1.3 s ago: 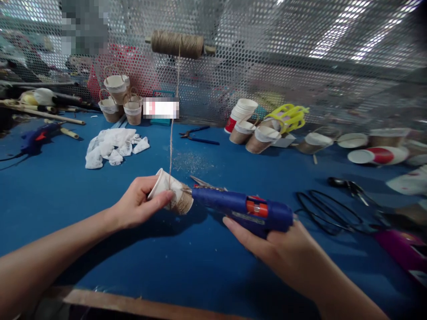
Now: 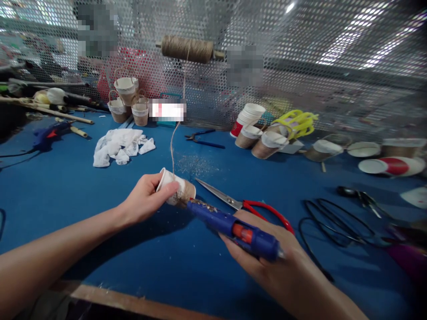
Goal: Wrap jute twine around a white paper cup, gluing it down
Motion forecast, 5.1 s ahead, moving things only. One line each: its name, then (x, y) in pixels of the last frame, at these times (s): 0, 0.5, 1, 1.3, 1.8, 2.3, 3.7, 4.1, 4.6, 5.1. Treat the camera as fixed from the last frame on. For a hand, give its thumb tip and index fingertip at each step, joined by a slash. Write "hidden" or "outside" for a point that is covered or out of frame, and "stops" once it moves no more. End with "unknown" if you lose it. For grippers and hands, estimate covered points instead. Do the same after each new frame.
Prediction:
white paper cup partly wrapped in twine: (177, 188) (176, 189) (177, 193) (179, 194) (177, 194) (180, 197) (186, 206) (188, 200) (178, 206) (185, 205)
blue hot glue gun: (237, 229) (247, 223) (249, 213) (247, 194) (235, 161) (241, 170) stops
jute twine strand: (171, 142) (171, 142) (171, 142) (171, 142) (171, 142) (186, 139) (202, 140) (202, 139) (194, 145) (202, 147)
left hand: (179, 185)/(180, 193) (179, 188)/(185, 194) (176, 196)/(171, 207) (177, 198)/(166, 211) (176, 196)/(170, 206) (181, 198)/(176, 206) (181, 220)/(183, 222) (182, 215)/(187, 211) (185, 200)/(182, 201) (189, 210)/(188, 208)
right hand: (228, 232)/(230, 239) (235, 226)/(226, 231) (242, 223)/(227, 221) (230, 207)/(237, 222) (231, 161)/(231, 160) (176, 161)/(179, 167) (195, 182)/(198, 187) (197, 177)/(201, 186) (190, 189)/(195, 197) (198, 192)/(202, 201)

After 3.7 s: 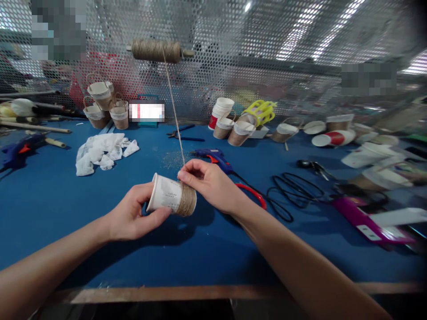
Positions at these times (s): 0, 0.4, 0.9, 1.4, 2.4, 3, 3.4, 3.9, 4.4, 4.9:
white paper cup partly wrapped in twine: (172, 196) (173, 190) (166, 198) (172, 195) (175, 199) (171, 195) (170, 197) (169, 195) (169, 194) (184, 220)
jute twine strand: (179, 135) (179, 134) (173, 140) (178, 141) (179, 142) (178, 140) (176, 141) (171, 144) (169, 140) (179, 144)
left hand: (169, 208)/(171, 210) (170, 204)/(174, 200) (171, 191)/(169, 192) (176, 199)/(175, 198) (178, 200)/(178, 200) (177, 202)/(174, 199) (180, 204)/(176, 198) (176, 204)/(173, 198) (177, 205)/(174, 200) (180, 243)/(203, 243)
right hand: (178, 173)/(181, 178) (180, 169)/(185, 176) (175, 181)/(180, 187) (181, 181)/(186, 189) (182, 180)/(188, 187) (182, 180)/(184, 187) (180, 184)/(183, 190) (181, 179)/(181, 183) (200, 159)/(198, 164) (193, 170)/(188, 173)

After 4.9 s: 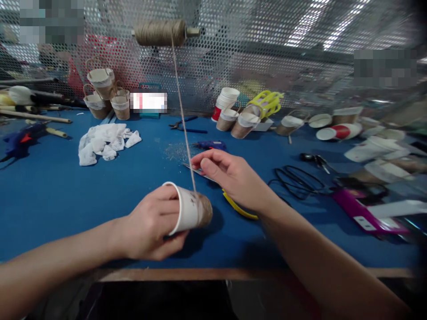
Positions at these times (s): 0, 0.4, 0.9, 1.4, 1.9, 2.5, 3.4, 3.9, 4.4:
white paper cup partly wrapped in twine: (188, 209) (183, 197) (168, 178) (168, 180) (166, 180) (164, 181) (164, 174) stops
blue hot glue gun: (215, 146) (215, 146) (215, 146) (215, 146) (215, 146) (215, 146) (227, 159) (221, 172) (221, 175)
jute twine strand: (185, 133) (187, 133) (174, 131) (170, 133) (163, 134) (169, 126) (169, 124) (170, 128) (170, 128)
left hand: (184, 230)/(207, 230) (185, 212)/(188, 216) (175, 183)/(174, 177) (175, 180)/(174, 175) (168, 170)/(172, 170) (171, 172)/(171, 177) (168, 178)/(167, 181) (170, 183)/(174, 182) (170, 178)/(179, 179)
right hand: (198, 160)/(193, 164) (211, 151)/(204, 160) (182, 182)/(180, 169) (180, 188)/(179, 167) (176, 189)/(175, 165) (209, 155)/(210, 152) (213, 175)/(208, 174) (208, 187)/(212, 190) (208, 189)/(222, 202)

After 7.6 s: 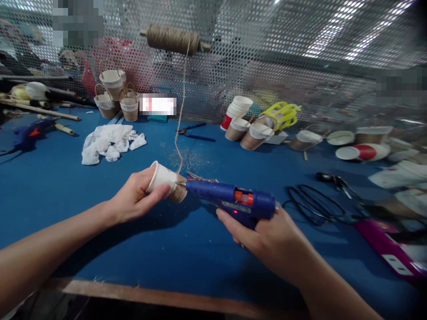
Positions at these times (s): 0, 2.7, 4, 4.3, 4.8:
blue hot glue gun: (235, 199) hidden (225, 159) stops

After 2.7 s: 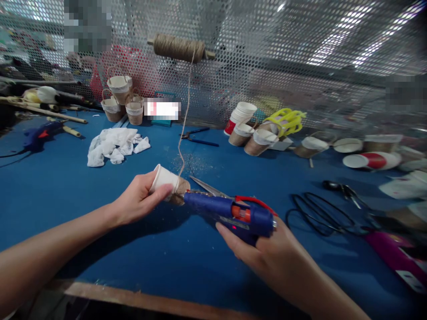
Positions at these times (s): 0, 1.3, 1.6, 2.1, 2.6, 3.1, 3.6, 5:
white paper cup partly wrapped in twine: (169, 184) (172, 188) (172, 188) (174, 192) (174, 195) (174, 195) (175, 193) (171, 192)
left hand: (170, 186)/(173, 195) (170, 187)/(172, 193) (170, 186)/(172, 194) (171, 190)/(172, 199) (170, 195)/(167, 205) (169, 198)/(164, 211) (170, 203)/(166, 214) (180, 209)/(177, 202)

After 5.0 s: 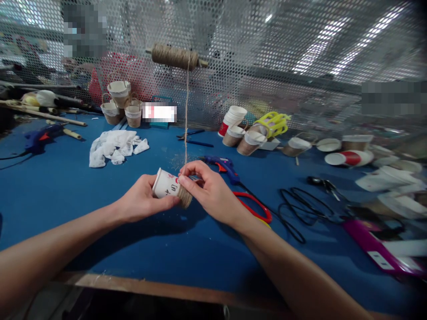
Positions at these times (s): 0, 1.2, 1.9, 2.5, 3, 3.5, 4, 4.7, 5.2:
white paper cup partly wrapped in twine: (172, 188) (173, 190) (169, 183) (179, 200) (195, 257) (194, 252) (174, 198) (168, 195) (165, 190)
jute twine strand: (186, 139) (186, 138) (180, 136) (182, 142) (193, 159) (181, 140) (143, 148) (162, 149) (164, 146)
spool of jute twine: (175, 57) (175, 57) (175, 57) (175, 57) (185, 57) (177, 53) (177, 59) stops
left hand: (180, 202)/(178, 196) (179, 196)/(178, 191) (175, 192)/(176, 185) (183, 213)/(179, 211) (191, 283)/(210, 304) (192, 278)/(203, 303) (180, 206)/(180, 195) (177, 185)/(177, 189) (173, 183)/(172, 185)
right hand: (181, 177)/(183, 180) (184, 176)/(186, 177) (209, 168)/(207, 167) (176, 184)/(177, 182) (186, 170)/(182, 163) (186, 151)/(173, 151) (184, 162)/(178, 157) (181, 204)/(178, 185) (222, 167)/(225, 165)

